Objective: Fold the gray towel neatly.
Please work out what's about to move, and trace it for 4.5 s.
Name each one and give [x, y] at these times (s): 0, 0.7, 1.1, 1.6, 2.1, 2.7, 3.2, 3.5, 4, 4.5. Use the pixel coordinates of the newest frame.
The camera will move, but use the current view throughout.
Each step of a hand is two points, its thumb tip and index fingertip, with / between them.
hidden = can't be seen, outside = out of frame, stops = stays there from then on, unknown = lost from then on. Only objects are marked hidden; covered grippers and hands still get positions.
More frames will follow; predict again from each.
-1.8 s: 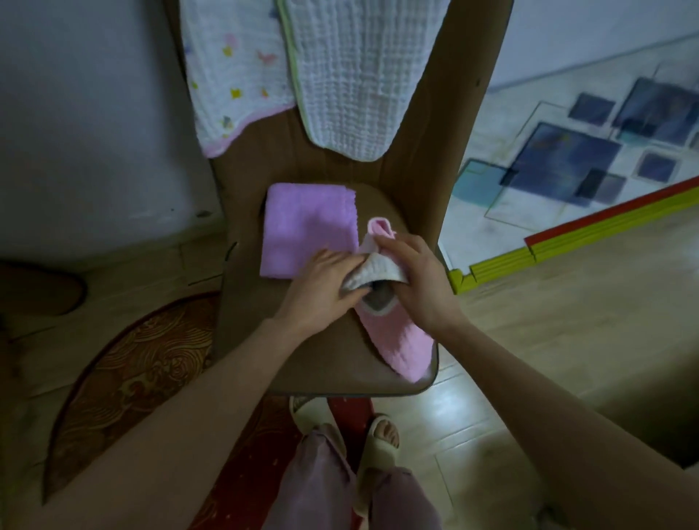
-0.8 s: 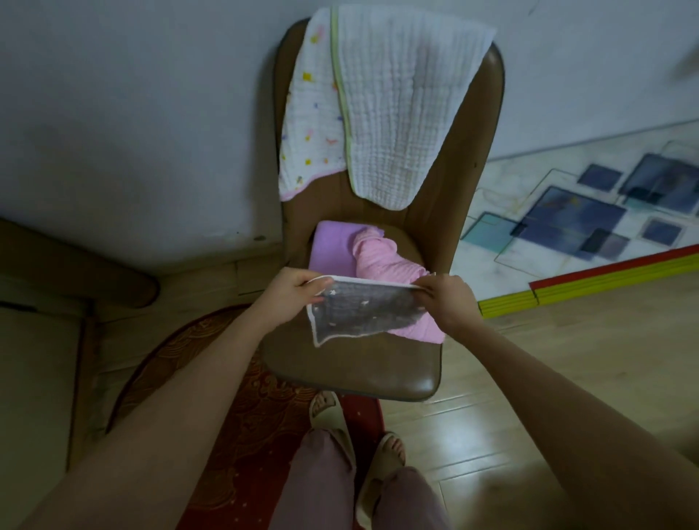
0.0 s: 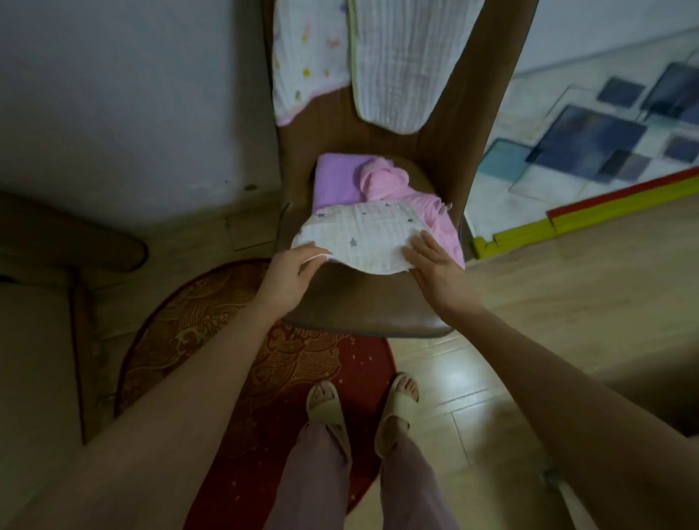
gray star-patterned towel with white reverse: [364, 235] [353, 301] [355, 288] [349, 284] [353, 287] [353, 287] [357, 289] [360, 290] [360, 285] [325, 288]
left hand: [323, 258]/[330, 253] [315, 307]/[313, 320] [319, 265]/[316, 270] [314, 266]/[299, 263] [321, 283]/[310, 279] [338, 294]/[334, 272] [352, 303]/[343, 270] [358, 311]/[345, 270] [360, 306]/[349, 268] [290, 270]/[303, 277]
right hand: [412, 271]/[409, 257] [397, 314]/[396, 314] [391, 265]/[398, 274] [368, 288]/[368, 261] [342, 292]/[344, 267] [353, 292]/[355, 268] [386, 267]/[399, 270] [393, 268]/[400, 277] [381, 258]/[389, 266] [318, 289]/[318, 287]

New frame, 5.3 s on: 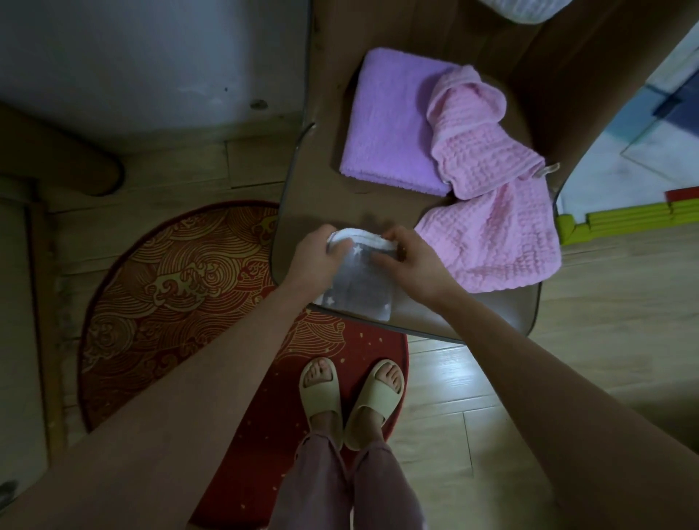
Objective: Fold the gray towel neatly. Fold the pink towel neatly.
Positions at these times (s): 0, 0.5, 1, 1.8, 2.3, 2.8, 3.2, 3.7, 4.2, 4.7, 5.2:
gray star-patterned towel with white reverse: [358, 275] [343, 240] [325, 240] [325, 209] [319, 218] stops
pink muslin towel: [491, 184] [491, 184] [491, 184] [491, 184] [491, 184] [491, 184] [496, 178] [525, 152] hidden hidden hidden
left hand: [349, 239]/[342, 250] [315, 206]/[317, 214] [288, 221]/[298, 236] [305, 219]/[303, 183] [310, 227]/[300, 190] [429, 138]/[419, 134] [438, 93]/[427, 75] [487, 81]/[484, 91] unknown
right hand: [373, 256]/[382, 250] [374, 216]/[378, 201] [363, 243]/[346, 222] [320, 224]/[337, 187] [339, 225]/[345, 193] [467, 182]/[489, 158] [427, 179]/[445, 159] [561, 130]/[567, 140] unknown

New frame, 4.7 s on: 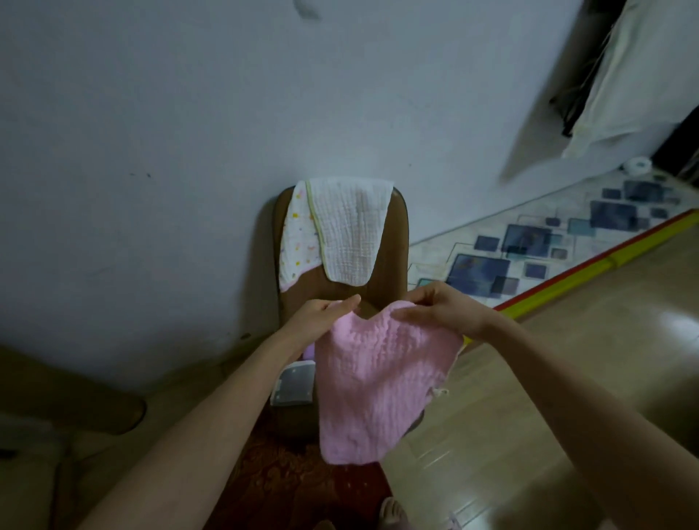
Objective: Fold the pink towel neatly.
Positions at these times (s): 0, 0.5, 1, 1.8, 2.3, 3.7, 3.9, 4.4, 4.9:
pink muslin towel: [377, 377] [386, 356] [388, 326] [368, 256] [362, 356] [353, 356] [353, 356] [352, 346] [360, 288]
left hand: [359, 296]/[363, 309] [353, 305]/[348, 311] [332, 289]/[334, 297] [326, 249]/[329, 252] [334, 382]/[333, 389] [329, 326]/[325, 327] [332, 325]/[327, 326] [329, 319]/[327, 319] [321, 277]/[319, 274]
right hand: [395, 311]/[397, 320] [423, 298]/[437, 303] [426, 293]/[430, 299] [416, 247]/[411, 247] [414, 372]/[418, 377] [365, 332]/[366, 327] [364, 332]/[368, 331] [366, 322]/[374, 323] [383, 270]/[386, 277]

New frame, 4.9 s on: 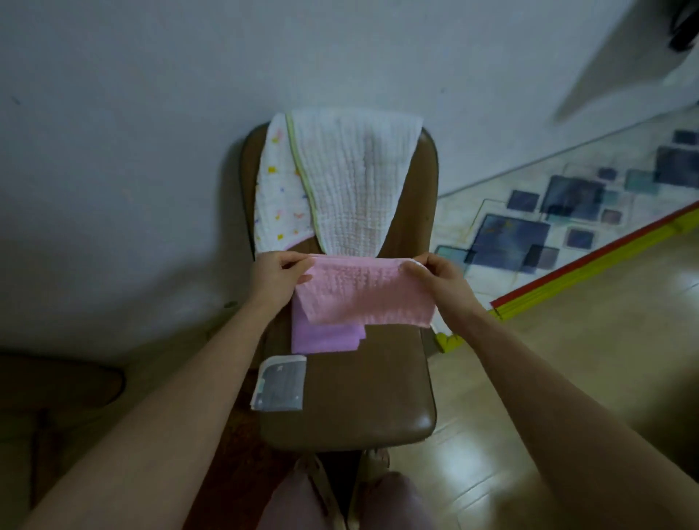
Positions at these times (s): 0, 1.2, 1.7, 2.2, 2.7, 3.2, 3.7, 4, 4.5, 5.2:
pink muslin towel: [365, 291] [344, 236] [348, 231] [347, 258] [352, 410] [365, 361] [361, 357] [362, 364] [364, 362] [372, 408]
left hand: [308, 265]/[305, 258] [249, 164]/[249, 160] [268, 160]/[267, 164] [269, 223]/[273, 217] [320, 387]/[317, 393] [320, 325]/[319, 323] [354, 384]/[345, 360] [353, 394]/[341, 368] [348, 420]/[354, 394] [356, 455]/[346, 465]
right hand: [402, 263]/[405, 274] [401, 165]/[403, 185] [445, 160]/[447, 173] [419, 219]/[410, 223] [411, 374]/[415, 370] [395, 320]/[398, 319] [370, 376]/[367, 352] [398, 384]/[402, 357] [402, 405]/[387, 386] [431, 423]/[418, 423]

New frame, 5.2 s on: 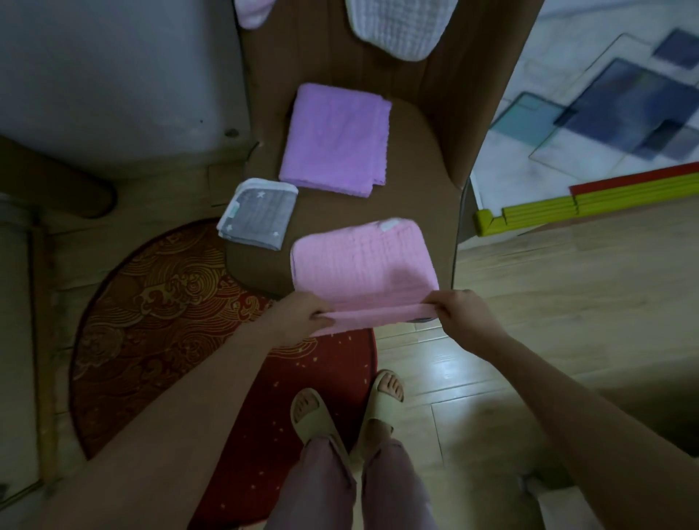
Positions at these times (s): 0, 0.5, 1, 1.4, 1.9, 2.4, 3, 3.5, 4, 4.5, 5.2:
pink muslin towel: [366, 273] [357, 272] [353, 265] [353, 260] [364, 258] [367, 250] [358, 257] [368, 251] [371, 250] [371, 249] [367, 257]
left hand: [332, 320]/[317, 327] [305, 253]/[303, 267] [299, 252]/[298, 261] [330, 264]/[333, 248] [352, 269]/[335, 234] [343, 253]/[330, 226] [376, 263]/[367, 228] [384, 262]/[375, 226] [397, 261]/[389, 224] [327, 248]/[317, 231] [304, 276]/[302, 291]
right hand: [440, 308]/[422, 305] [404, 228]/[406, 229] [398, 216]/[402, 216] [371, 250]/[367, 231] [393, 256]/[398, 225] [408, 220]/[424, 202] [398, 204]/[397, 223] [452, 242]/[450, 241] [437, 256]/[438, 267] [381, 251]/[381, 223] [367, 254]/[377, 222]

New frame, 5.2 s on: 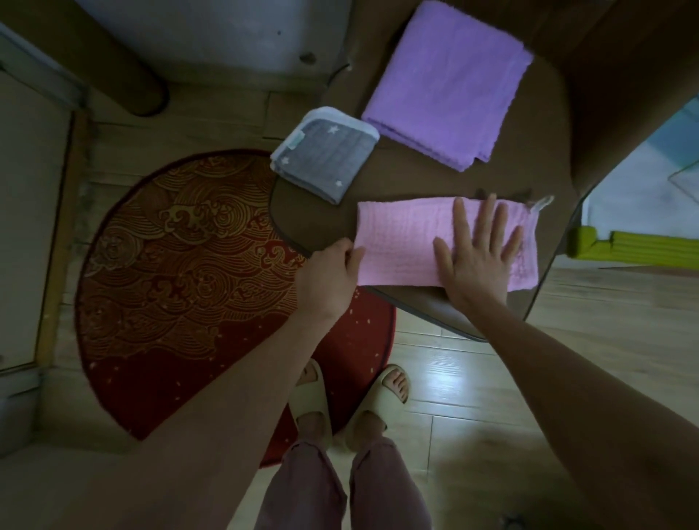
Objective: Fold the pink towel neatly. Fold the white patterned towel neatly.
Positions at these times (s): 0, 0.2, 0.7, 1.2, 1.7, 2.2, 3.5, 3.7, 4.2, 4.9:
gray star-patterned towel with white reverse: [324, 154] [324, 154] [324, 154] [324, 154] [324, 154] [334, 153] [369, 109] stops
pink muslin towel: [442, 243] [441, 244] [491, 227] [527, 197] [527, 183] [536, 165] stops
left hand: [358, 244]/[349, 259] [395, 242]/[402, 212] [448, 285]/[458, 239] [463, 265]/[470, 224] [448, 254]/[441, 230] [295, 134]/[298, 124] outside unknown
right hand: [438, 240]/[461, 204] [438, 246]/[455, 207] [491, 199]/[521, 174] [499, 175]/[525, 139] [484, 200]/[501, 165] [408, 165]/[414, 155] unknown

